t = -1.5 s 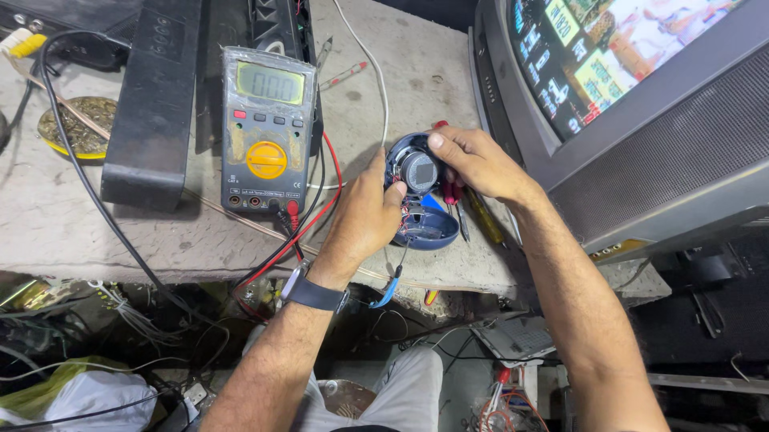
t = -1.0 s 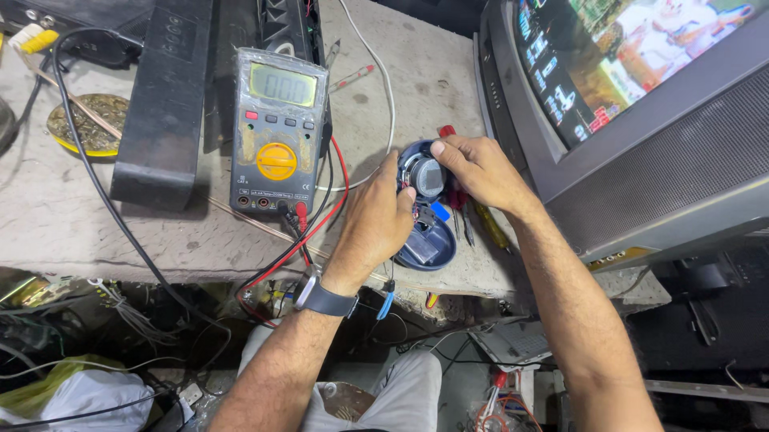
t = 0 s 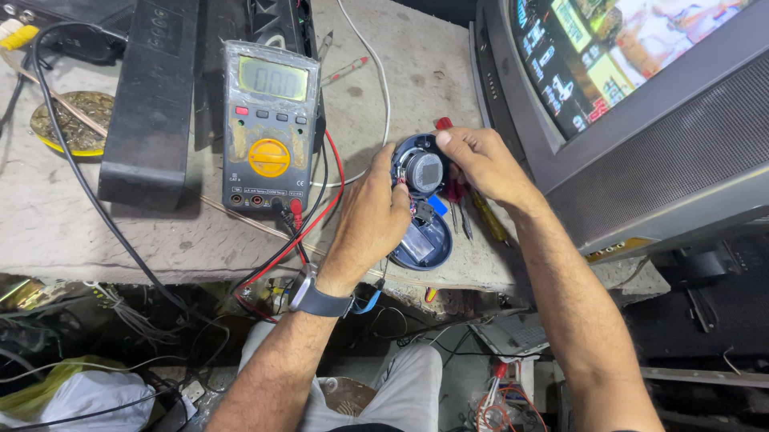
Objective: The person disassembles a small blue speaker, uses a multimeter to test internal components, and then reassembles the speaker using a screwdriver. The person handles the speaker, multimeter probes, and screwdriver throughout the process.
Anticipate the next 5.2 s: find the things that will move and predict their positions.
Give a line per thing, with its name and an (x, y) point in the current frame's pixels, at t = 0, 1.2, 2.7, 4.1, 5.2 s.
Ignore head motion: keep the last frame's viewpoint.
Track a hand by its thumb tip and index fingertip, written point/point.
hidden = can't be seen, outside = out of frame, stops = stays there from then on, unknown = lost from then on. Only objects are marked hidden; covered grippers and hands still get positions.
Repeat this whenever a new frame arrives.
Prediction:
blue speaker half with driver: (422, 167) (430, 181) (423, 225) (418, 236) (419, 199)
blue speaker half with battery and strap: (422, 240) (420, 247) (397, 260) (375, 255) (380, 207)
left hand: (399, 187)/(389, 142) (401, 197)/(407, 154) (417, 292)/(351, 184) (394, 293)/(342, 195) (373, 174)/(382, 179)
right hand: (439, 140)/(429, 148) (450, 130)/(427, 164) (419, 257)/(431, 195) (421, 285)/(412, 191) (417, 226)/(417, 168)

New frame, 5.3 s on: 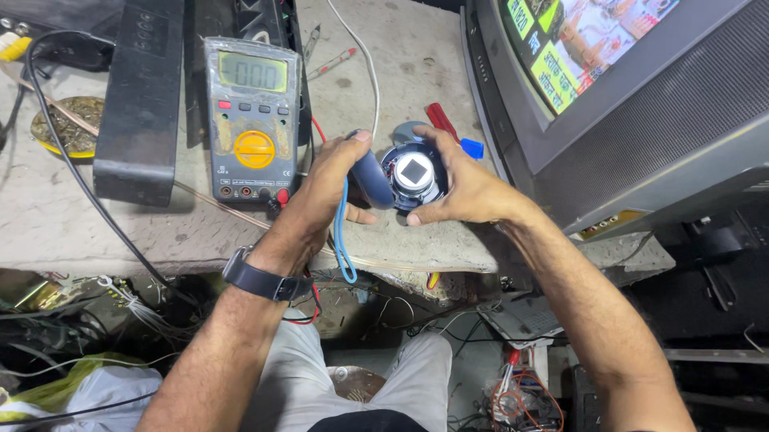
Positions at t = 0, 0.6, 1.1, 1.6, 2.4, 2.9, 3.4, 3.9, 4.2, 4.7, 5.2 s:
blue speaker half with driver: (415, 173) (418, 195) stops
blue speaker half with battery and strap: (370, 175) (378, 183) (361, 187) (350, 181) (330, 170) (326, 172) stops
pink-handled screwdriver: hidden (451, 172) (464, 151) (477, 129) (483, 199) (480, 200) (461, 226) (476, 205) (474, 204) (477, 207) (448, 222)
left hand: (361, 136)/(372, 148) (380, 150)/(366, 144) (372, 160)/(337, 124) (418, 226)/(384, 133) (417, 236)/(430, 110) (411, 234)/(432, 114) (412, 227)/(434, 114) (419, 233)/(433, 131) (413, 234)/(430, 129) (409, 233)/(428, 128) (409, 232)/(428, 123)
right hand: (410, 222)/(413, 130) (469, 158)/(477, 161) (441, 164)/(462, 161) (474, 138)/(485, 142) (456, 203)/(470, 199) (452, 206)/(471, 200) (436, 225)/(452, 218) (443, 215)/(461, 204) (442, 213)/(460, 206) (443, 213)/(460, 207) (423, 228)/(436, 218)

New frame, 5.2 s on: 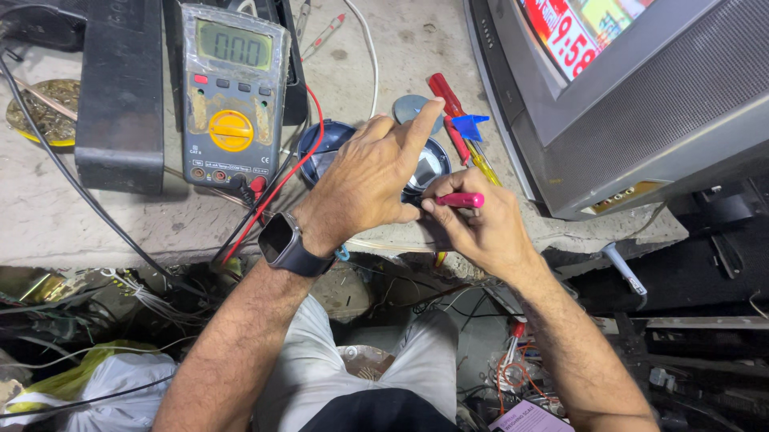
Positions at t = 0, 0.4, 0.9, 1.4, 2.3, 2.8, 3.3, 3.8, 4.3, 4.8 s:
blue speaker half with driver: (422, 169) (421, 170) (422, 165) (441, 166) (445, 166) (430, 166) (423, 173) (426, 166) (430, 167) (431, 171)
blue speaker half with battery and strap: (322, 152) (327, 156) (365, 162) (402, 167) (350, 152) (334, 148) (325, 145) (331, 139) stops
pink-handled screwdriver: (458, 200) (445, 188) (439, 132) (451, 138) (434, 163) (440, 172) (532, 133) (512, 139) (501, 144) (474, 157)
left hand: (416, 213)/(434, 94) (410, 211)/(420, 85) (435, 199)/(412, 68) (446, 200)/(420, 87) (449, 203)/(421, 76) (429, 209)/(424, 72) (417, 223)/(424, 83) (419, 219)/(432, 87) (420, 218)/(441, 84) (419, 213)/(445, 97)
right hand: (430, 208)/(444, 197) (426, 205)/(436, 179) (421, 162)/(436, 145) (478, 166)/(499, 147) (470, 188)/(471, 184) (439, 193)/(448, 168) (495, 136)/(521, 119) (481, 140)/(496, 131) (465, 147)/(482, 137) (448, 165)/(451, 149)

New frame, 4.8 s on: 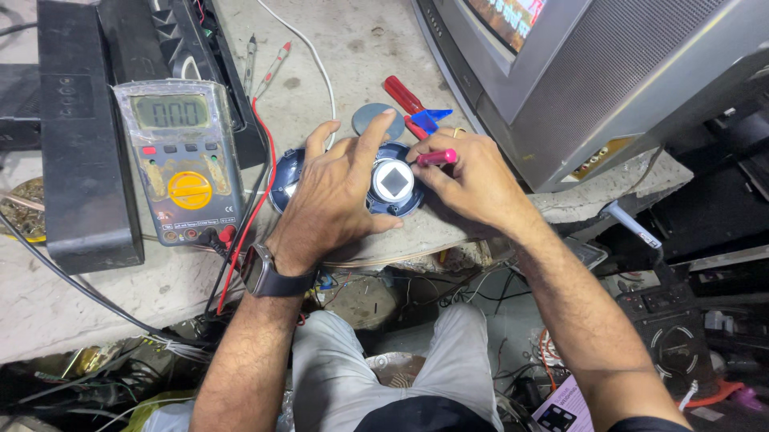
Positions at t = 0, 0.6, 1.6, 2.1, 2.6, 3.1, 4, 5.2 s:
blue speaker half with driver: (393, 182) (398, 163) (382, 176) (377, 180) (377, 181) (377, 181) (359, 189) (368, 135)
blue speaker half with battery and strap: (288, 179) (365, 179) (280, 174) (279, 177) (278, 178) (277, 180) (276, 181) (328, 167)
pink-handled screwdriver: (435, 157) (379, 120) (467, 98) (427, 128) (431, 130) (424, 132) (356, 166) (308, 135)
left hand: (396, 224)/(384, 109) (415, 204)/(364, 78) (392, 228)/(351, 89) (393, 225)/(327, 86) (394, 226)/(326, 84) (392, 227)/(330, 89) (388, 207)/(303, 85) (386, 169)/(235, 71)
right hand: (411, 171)/(410, 155) (417, 161)/(405, 141) (431, 104)/(457, 82) (392, 137)/(411, 120) (394, 139)/(412, 123) (387, 141)/(407, 125) (350, 172)/(348, 145) (390, 153)/(399, 140)

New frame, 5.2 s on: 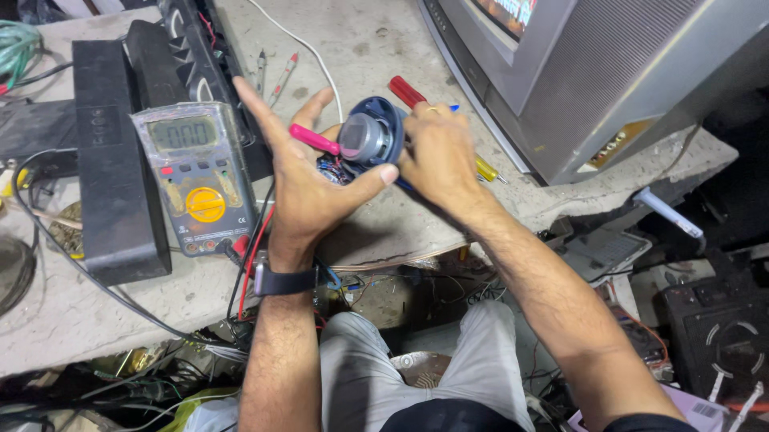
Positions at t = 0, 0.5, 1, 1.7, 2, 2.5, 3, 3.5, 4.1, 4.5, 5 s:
blue speaker half with driver: (371, 136) (355, 167) (369, 169) (412, 171) (423, 174) (421, 173) (378, 204) (370, 209) (387, 217) (378, 234) (378, 230)
blue speaker half with battery and strap: (330, 172) (283, 180) (276, 183) (300, 193) (346, 191) (348, 200) (341, 218) (333, 229) (330, 244) (339, 242) (341, 248)
pink-handled screwdriver: (316, 140) (347, 144) (442, 90) (474, 105) stops
left hand: (388, 169)/(234, 87) (388, 201)/(263, 85) (396, 207)/(286, 81) (428, 222)/(320, 88) (386, 242)/(282, 118) (379, 240)/(275, 152) (379, 255)/(288, 184) (371, 266)/(279, 194) (365, 285)/(272, 213) (388, 278)/(280, 194) (393, 278)/(292, 198)
right hand: (399, 152)/(407, 138) (336, 163)/(343, 139) (424, 96)/(446, 88) (449, 112)/(400, 132) (444, 126)/(399, 134) (430, 142)/(401, 143) (381, 249)/(373, 145) (369, 248)/(360, 140) (395, 259)/(376, 158) (407, 277)/(352, 174) (386, 281)/(367, 156)

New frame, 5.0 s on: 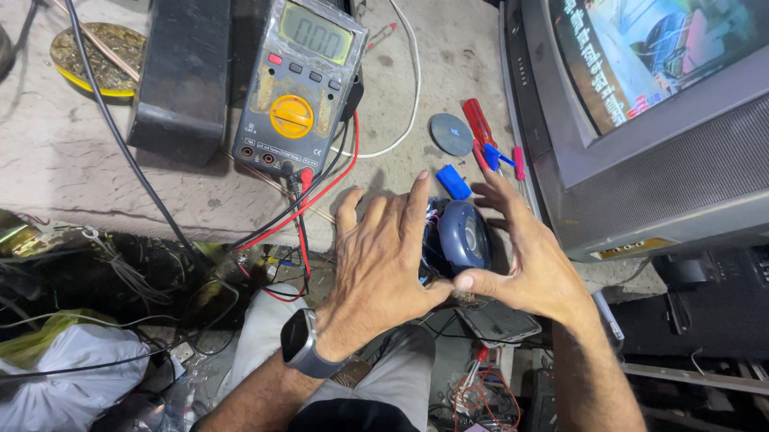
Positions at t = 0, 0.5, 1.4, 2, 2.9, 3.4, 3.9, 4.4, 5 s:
blue speaker half with driver: (465, 238) (478, 241) (471, 237) (477, 236) (456, 229) (462, 230) (463, 232) (498, 272) (420, 377)
blue speaker half with battery and strap: (431, 238) (444, 244) (441, 244) (443, 240) (435, 231) (442, 232) (442, 234) (463, 266) (392, 385)
left hand: (457, 286)/(419, 171) (463, 288)/(439, 201) (455, 283)/(433, 198) (444, 273)/(432, 192) (432, 247)/(428, 186) (445, 266)/(435, 187) (447, 274)/(438, 184) (474, 358)/(451, 228) (393, 343)/(430, 336)
right hand: (453, 286)/(486, 169) (466, 285)/(494, 185) (456, 282)/(494, 192) (466, 275)/(508, 192) (444, 271)/(475, 193) (451, 270)/(478, 194) (453, 279)/(475, 189) (472, 322)/(522, 216) outside/(444, 328)

